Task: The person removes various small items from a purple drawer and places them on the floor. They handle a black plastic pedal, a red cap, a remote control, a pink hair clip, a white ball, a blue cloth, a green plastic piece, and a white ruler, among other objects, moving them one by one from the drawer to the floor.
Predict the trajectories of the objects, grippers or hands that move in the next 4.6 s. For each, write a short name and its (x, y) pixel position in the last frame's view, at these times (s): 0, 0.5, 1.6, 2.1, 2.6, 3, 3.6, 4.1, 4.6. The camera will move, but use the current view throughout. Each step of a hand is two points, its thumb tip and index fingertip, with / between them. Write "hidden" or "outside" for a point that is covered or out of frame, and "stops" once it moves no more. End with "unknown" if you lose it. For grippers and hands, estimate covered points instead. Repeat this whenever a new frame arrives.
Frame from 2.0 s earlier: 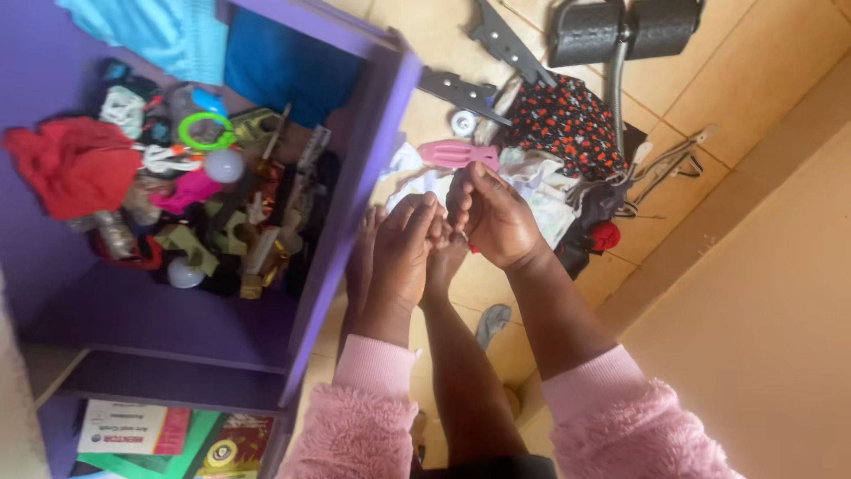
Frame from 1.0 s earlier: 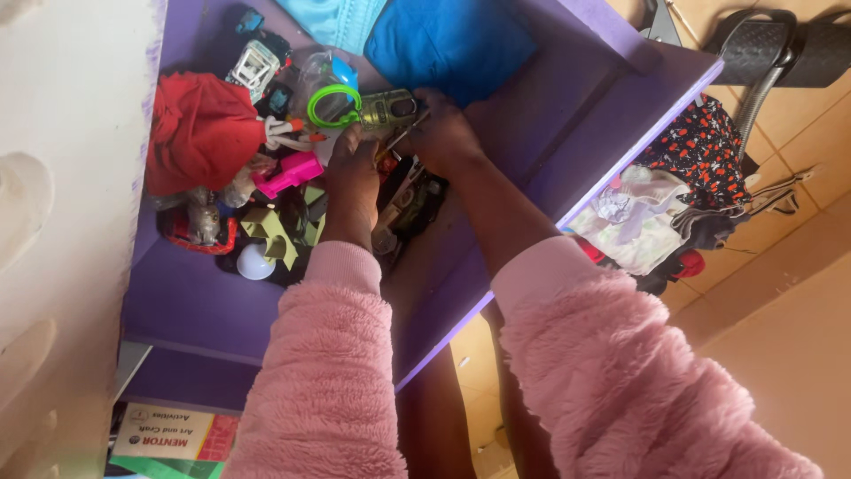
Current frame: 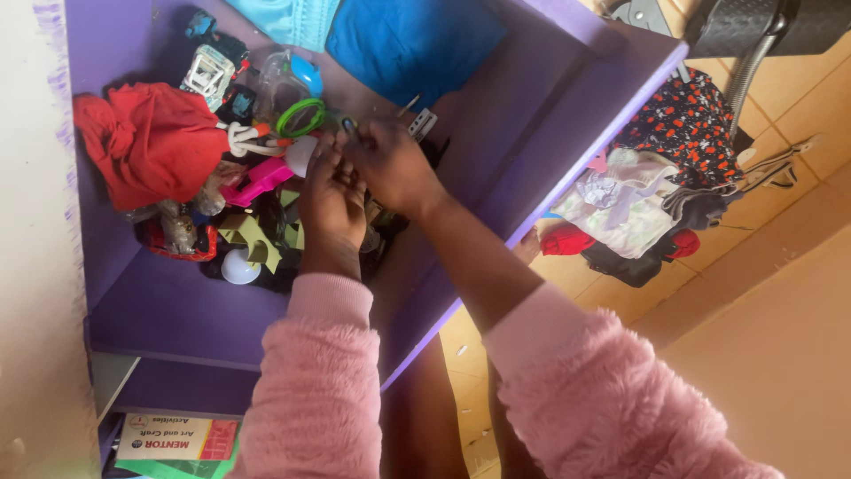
olive green plastic toy piece: (343, 130) (432, 196) (615, 126) (611, 140) stops
bright blue folded cloth: (412, 47) (412, 47) (412, 47) (412, 47) (412, 47) (412, 47) (402, 44) (414, 49) (423, 86)
left hand: (323, 149)/(329, 130) (399, 181)/(419, 142) (658, 148)/(626, 122) (640, 161)/(620, 138) (674, 163)/(677, 178) (449, 120)/(455, 106) (427, 45)/outside (428, 49)/(413, 29) (381, 94)/(387, 64)
right hand: (341, 138)/(355, 152) (498, 232)/(480, 228) (670, 129)/(653, 132) (663, 139)/(665, 133) (811, 119)/(775, 159) (509, 75)/(488, 77) (444, 64)/(441, 69) (448, 53)/(445, 60) (480, 73)/(447, 40)

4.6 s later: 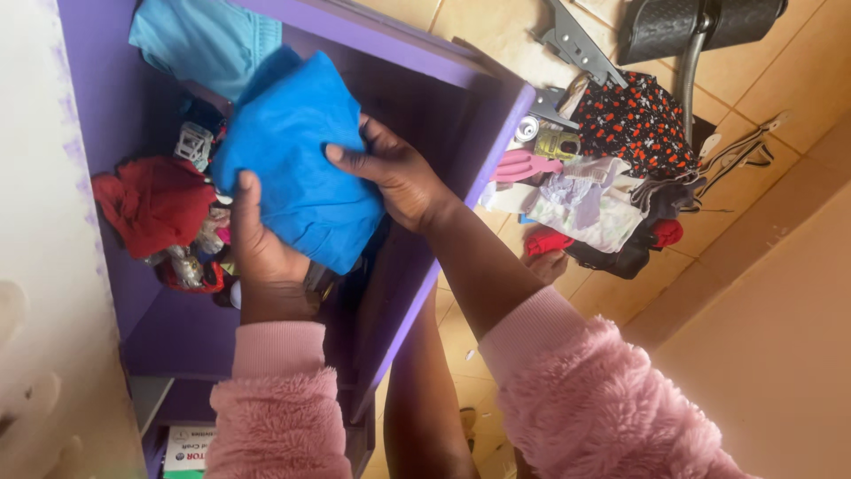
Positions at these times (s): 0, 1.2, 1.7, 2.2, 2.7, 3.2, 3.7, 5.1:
bright blue folded cloth: (303, 157) (686, 239) (644, 224) (644, 216) stops
light blue folded shorts: (202, 40) (202, 40) (202, 40) (202, 40) (202, 40) (202, 40) (245, 103) (377, 177)
left hand: (242, 177)/(273, 141) (677, 242)/(683, 220) (642, 223)/(628, 190) (638, 222)/(634, 216) (538, 222)/(534, 243) (350, 185)/(306, 161) (314, 172)/(293, 130) (435, 241)/(421, 177)
right hand: (332, 148)/(319, 118) (714, 262)/(709, 249) (671, 259)/(670, 251) (693, 246)/(683, 239) (612, 227)/(595, 254) (360, 171)/(351, 158) (319, 130)/(338, 104) (510, 228)/(489, 182)

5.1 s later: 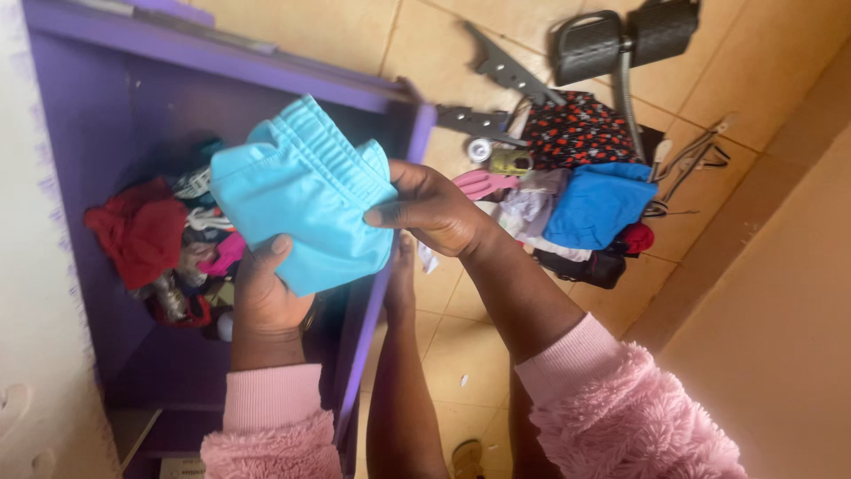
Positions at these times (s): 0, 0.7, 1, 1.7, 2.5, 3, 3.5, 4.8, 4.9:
light blue folded shorts: (306, 194) (639, 201) (648, 215) (631, 210) (666, 204) stops
left hand: (289, 242)/(291, 187) (660, 215)/(653, 192) (672, 225)/(670, 205) (625, 219)/(621, 198) (557, 195)/(562, 227) (330, 270)/(347, 275) (321, 296)/(307, 282) (348, 287)/(329, 265) (348, 284)/(329, 266)
right hand: (371, 219)/(347, 181) (697, 224)/(688, 204) (692, 238)/(686, 225) (658, 245)/(665, 233) (617, 188)/(607, 206) (349, 296)/(351, 304) (335, 260)/(312, 244) (332, 262)/(332, 252) (330, 260)/(331, 251)

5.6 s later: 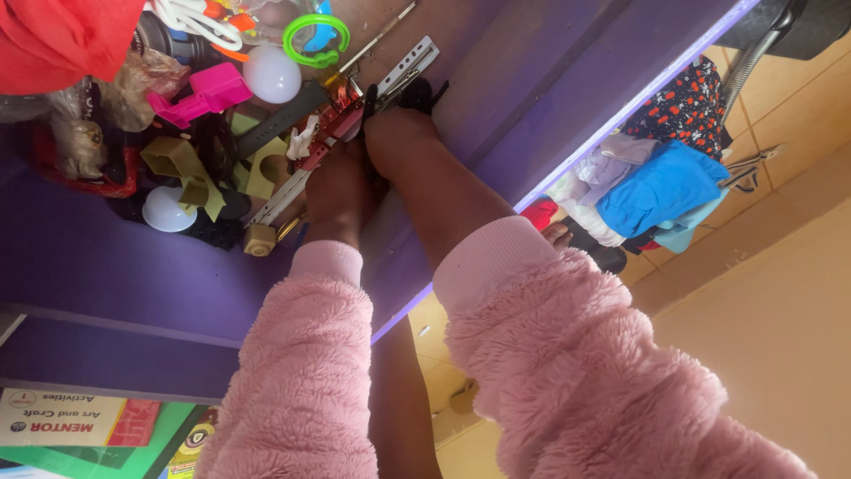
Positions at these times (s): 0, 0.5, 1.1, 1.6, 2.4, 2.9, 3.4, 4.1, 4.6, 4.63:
green plastic piece: hidden (366, 177) (366, 177) (366, 177) (369, 161) (386, 179) (530, 239) (742, 239) (690, 213) (688, 209)
short black strap: hidden hidden hidden hidden (336, 143) (339, 145) (321, 158) (628, 178) (650, 167) (650, 166)
left hand: (382, 173)/(363, 152) (360, 172)/(361, 157) (380, 167)/(364, 140) (365, 190)/(342, 173) (354, 167)/(355, 166) (356, 171)/(353, 168) (389, 207)/(382, 198) (689, 220)/(685, 211) (695, 203)/(691, 199) (695, 202)/(690, 198)
right hand: (384, 144)/(383, 143) (383, 130)/(383, 128) (369, 138)/(374, 130) (372, 148)/(372, 138) (380, 130)/(389, 111) (404, 175)/(389, 151) (522, 219)/(495, 182) (742, 249)/(737, 218) (701, 240)/(702, 226) (699, 240)/(700, 226)

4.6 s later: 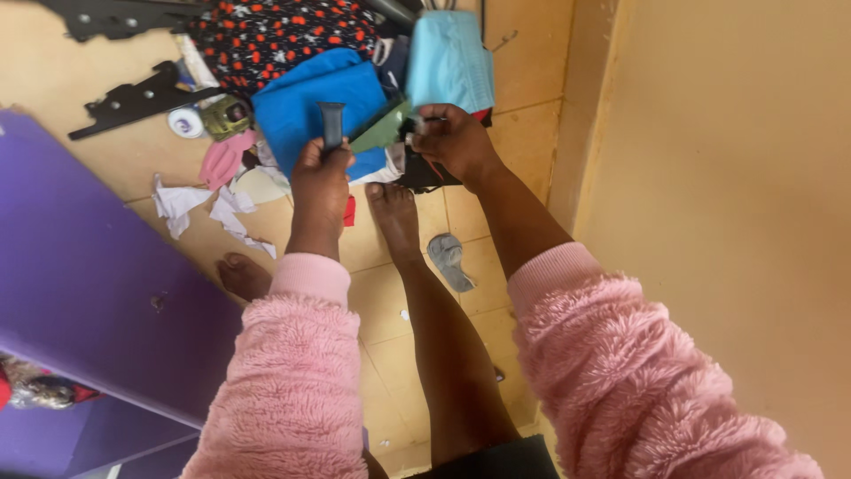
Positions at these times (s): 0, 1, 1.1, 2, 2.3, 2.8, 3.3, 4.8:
black remote control: hidden hidden hidden hidden (162, 420) (218, 377) (235, 369) (187, 364)
left hand: (346, 147)/(346, 143) (352, 180)/(335, 167) (344, 196)/(338, 184) (122, 467)/(139, 462) (171, 441)/(183, 424) (217, 399)/(236, 385) (212, 402)/(235, 391) outside
right hand: (417, 142)/(420, 116) (389, 163)/(383, 146) (379, 172)/(376, 161) outside (147, 403)/(149, 388) (200, 365)/(200, 358) (214, 371)/(205, 356) (112, 395)/(117, 373)

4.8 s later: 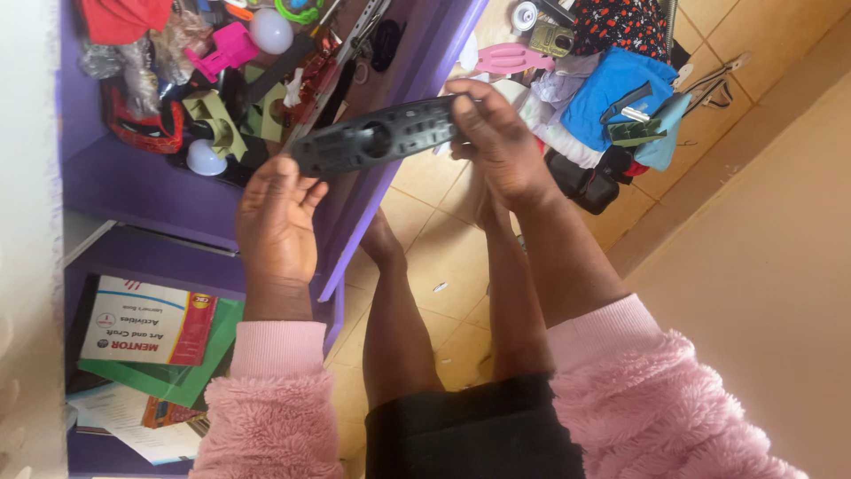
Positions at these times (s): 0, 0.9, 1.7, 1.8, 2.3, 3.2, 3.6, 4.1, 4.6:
black remote control: (379, 136) (572, 44) (569, 42) (571, 47) (570, 57) stops
left hand: (285, 163)/(287, 156) (589, 51)/(569, 53) (570, 54)/(551, 54) (563, 54)/(556, 63) (483, 62)/(478, 114) (304, 141)/(297, 129) (316, 150)/(307, 134) (327, 153)/(320, 146) (340, 151)/(325, 141)
right hand: (463, 106)/(452, 90) (658, 3)/(655, 10) (651, 1)/outside outside/(648, 1) (547, 15)/(547, 58) (322, 84)/(320, 78) (333, 90)/(327, 85) (352, 94)/(349, 86) (348, 106)/(350, 99)

